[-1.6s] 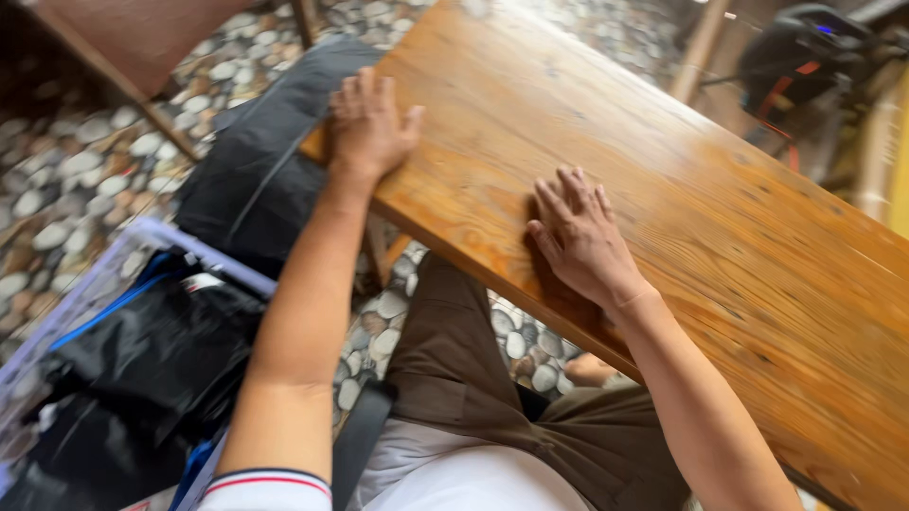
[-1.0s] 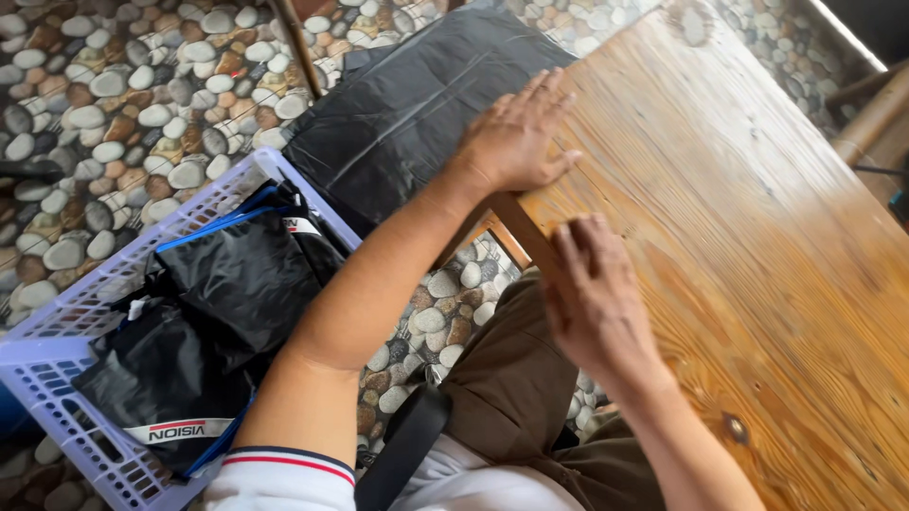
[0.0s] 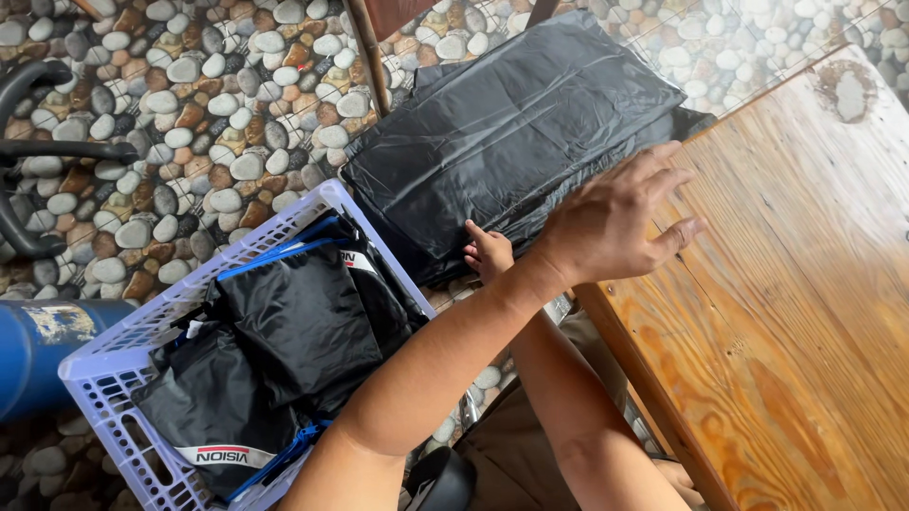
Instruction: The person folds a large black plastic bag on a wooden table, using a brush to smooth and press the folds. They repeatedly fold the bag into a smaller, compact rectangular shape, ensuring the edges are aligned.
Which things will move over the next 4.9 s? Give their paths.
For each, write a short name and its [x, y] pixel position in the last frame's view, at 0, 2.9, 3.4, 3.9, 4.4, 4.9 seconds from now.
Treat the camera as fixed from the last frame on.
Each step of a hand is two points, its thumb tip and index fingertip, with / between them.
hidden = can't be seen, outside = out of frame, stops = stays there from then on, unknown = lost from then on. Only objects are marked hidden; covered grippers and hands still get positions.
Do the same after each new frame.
large black plastic bag with white stripe: [511, 142] [518, 230] [875, 388] outside outside [879, 450]
left hand: [696, 222]/[689, 176] [279, 161]/[316, 159] [721, 201]/[710, 163] [842, 229]/[843, 132] outside outside
right hand: [467, 219]/[487, 235] [860, 326]/[887, 311] outside outside outside outside

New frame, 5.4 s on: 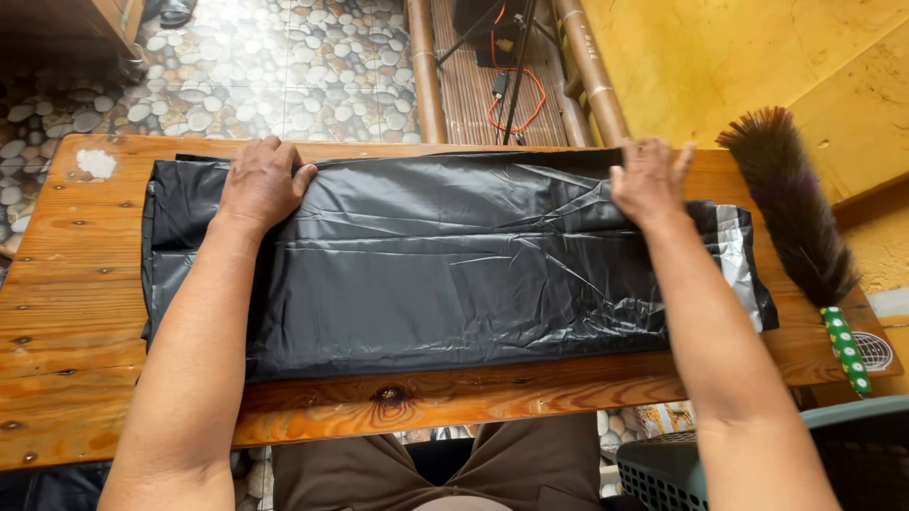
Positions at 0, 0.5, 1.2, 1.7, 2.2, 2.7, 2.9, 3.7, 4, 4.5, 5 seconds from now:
large black plastic bag with white stripe: [447, 255] [458, 253] [475, 255] [456, 253] [439, 263] [466, 256] [458, 256] [447, 265] [446, 260] [465, 264] [442, 266]
feather duster with green dotted handle: [795, 220] [795, 214] [416, 308] [337, 338] [505, 309] [299, 351] [321, 324] [511, 273] [704, 263] [468, 286] [789, 221]
left hand: [314, 170]/[295, 168] [254, 191]/[232, 159] [209, 255]/[199, 221] [202, 271]/[189, 227] [191, 255]/[183, 221] [172, 245]/[172, 213] [180, 248]/[182, 221] [211, 263]/[192, 229] [213, 262]/[192, 229] [211, 264]/[191, 230] [204, 259]/[169, 218]
right hand: [621, 169]/[630, 148] [806, 296]/[827, 286] [476, 401]/[463, 339] [484, 421]/[450, 352] [610, 394]/[596, 343] [461, 408]/[421, 346] [438, 413]/[406, 357] [608, 370]/[580, 313] [694, 364]/[707, 350] [575, 368]/[540, 313] [796, 291]/[805, 271]

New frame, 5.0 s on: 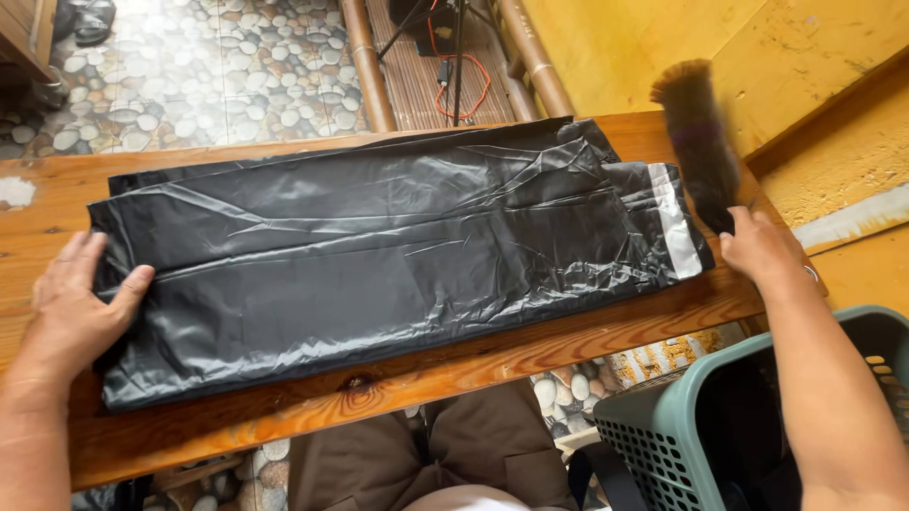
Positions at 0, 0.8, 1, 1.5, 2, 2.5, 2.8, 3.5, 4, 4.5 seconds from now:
large black plastic bag with white stripe: [398, 253] [393, 256] [396, 260] [396, 272] [384, 238] [359, 168] [403, 236] [403, 237] [411, 245] [398, 240]
feather duster with green dotted handle: [703, 163] [670, 129] [670, 129] [670, 129] [670, 129] [670, 129] [670, 129] [627, 209] [243, 391] [414, 411]
left hand: [144, 273]/[100, 237] [164, 212]/[138, 230] [156, 213]/[149, 222] [131, 237]/[130, 231] [97, 197]/[90, 167] [21, 237]/[16, 233] [95, 366]/[158, 335] [181, 319]/[130, 288] [140, 317]/[99, 286] [179, 312]/[131, 288]
right hand: [726, 232]/[733, 212] [582, 173]/[614, 151] [593, 175]/[617, 150] [603, 190]/[594, 182] [612, 170]/[604, 151] [696, 157]/[664, 152] [696, 222]/[652, 195] [630, 249]/[652, 231] [364, 388]/[363, 338] [517, 361]/[505, 324]

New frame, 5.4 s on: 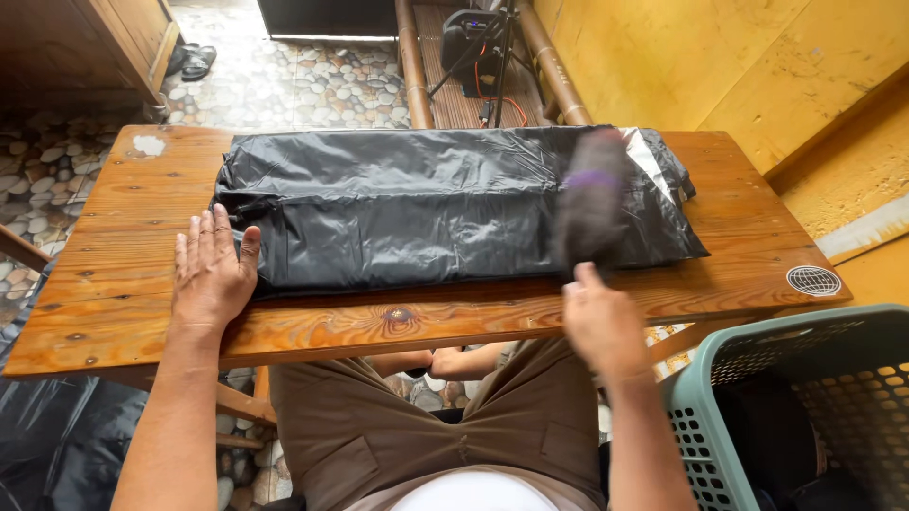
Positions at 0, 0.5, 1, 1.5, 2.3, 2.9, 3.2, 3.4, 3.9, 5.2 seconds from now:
large black plastic bag with white stripe: [454, 206] [448, 207] [454, 205] [443, 207] [438, 195] [438, 166] [447, 178] [451, 182] [434, 185] [439, 185]
feather duster with green dotted handle: [592, 206] [501, 200] [416, 240] [650, 177] [566, 166] [614, 212] [411, 266] [359, 271] [470, 240] [600, 255]
left hand: [257, 233]/[217, 208] [259, 236]/[220, 213] [261, 237]/[221, 211] [373, 302]/[382, 245] [372, 173]/[371, 173] [368, 85]/[356, 69] [376, 91]/[368, 86] [383, 95]/[370, 96] [368, 103]/[362, 93] [384, 154]/[363, 167]
right hand: [566, 288]/[572, 274] [536, 286]/[535, 263] [491, 321]/[480, 287] [634, 255]/[640, 242] [594, 316]/[583, 281] [599, 307]/[615, 300] [476, 349]/[461, 331] [426, 356]/[415, 321] [520, 306]/[515, 302] [592, 295]/[592, 315]

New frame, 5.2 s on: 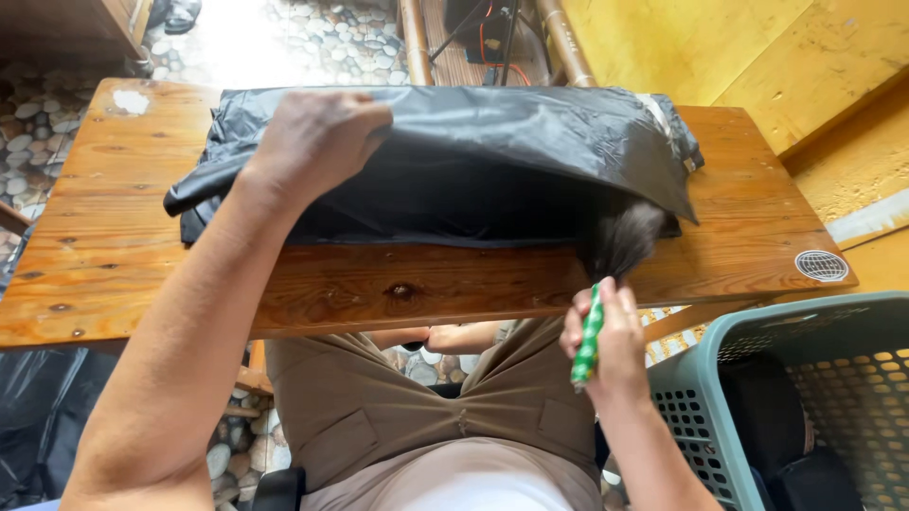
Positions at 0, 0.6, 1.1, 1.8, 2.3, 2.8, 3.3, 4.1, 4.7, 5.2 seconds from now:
large black plastic bag with white stripe: [447, 159] [449, 170] [460, 166] [463, 171] [451, 176] [449, 178] [456, 181] [464, 181] [455, 188] [450, 187]
feather duster with green dotted handle: [622, 241] [794, 152] [303, 223] [367, 181] [702, 140] [750, 153] [742, 132] stops
left hand: [389, 123]/[366, 136] [347, 227]/[323, 192] [265, 208]/[230, 187] [262, 204]/[232, 180] [268, 207]/[237, 184] [253, 193]/[224, 183] [252, 140]/[203, 168] [247, 129]/[238, 139] [239, 146]/[232, 148] [215, 149]/[217, 150]
right hand: [604, 281]/[603, 301] [686, 252]/[687, 248] [408, 318]/[390, 272] [449, 273]/[438, 233] [711, 209]/[714, 192] [757, 221]/[770, 208] [676, 146]/[715, 141] [662, 142]/[665, 148] [653, 150]/[652, 157] [657, 143]/[652, 148]

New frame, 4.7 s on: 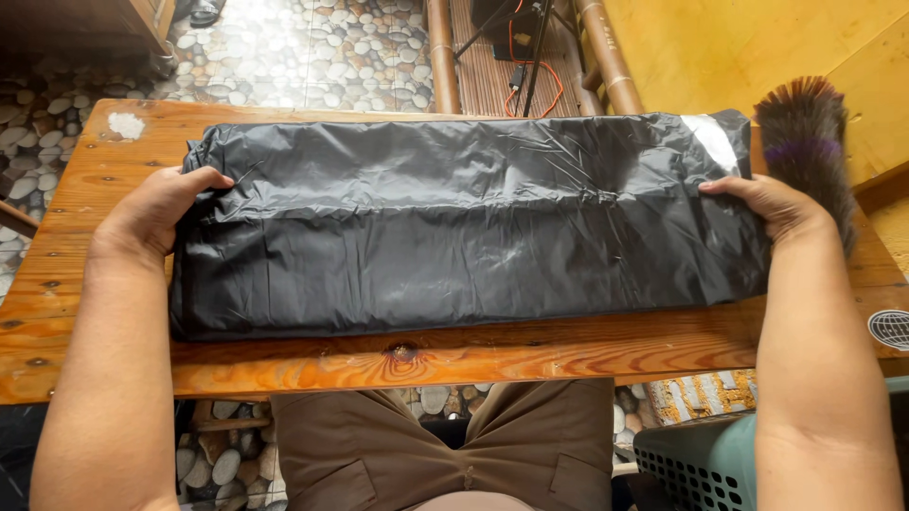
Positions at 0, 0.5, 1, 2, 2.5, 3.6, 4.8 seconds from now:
large black plastic bag with white stripe: [469, 224] [463, 222] [449, 218] [482, 225] [476, 224] [479, 224] [491, 231]
feather duster with green dotted handle: [810, 168] [810, 168] [810, 168] [810, 168] [812, 173] [569, 236] [311, 316]
left hand: [233, 179]/[225, 179] [208, 180]/[210, 180] [221, 176]/[215, 169] [166, 255]/[222, 231] [179, 217]/[179, 192] [226, 232]/[213, 209] [196, 229]/[189, 194]
right hand: [701, 184]/[698, 189] [706, 176]/[699, 180] [691, 186]/[694, 173] [795, 204]/[789, 166] [825, 243]/[840, 243] [589, 345]/[606, 305] [425, 421]/[421, 354]

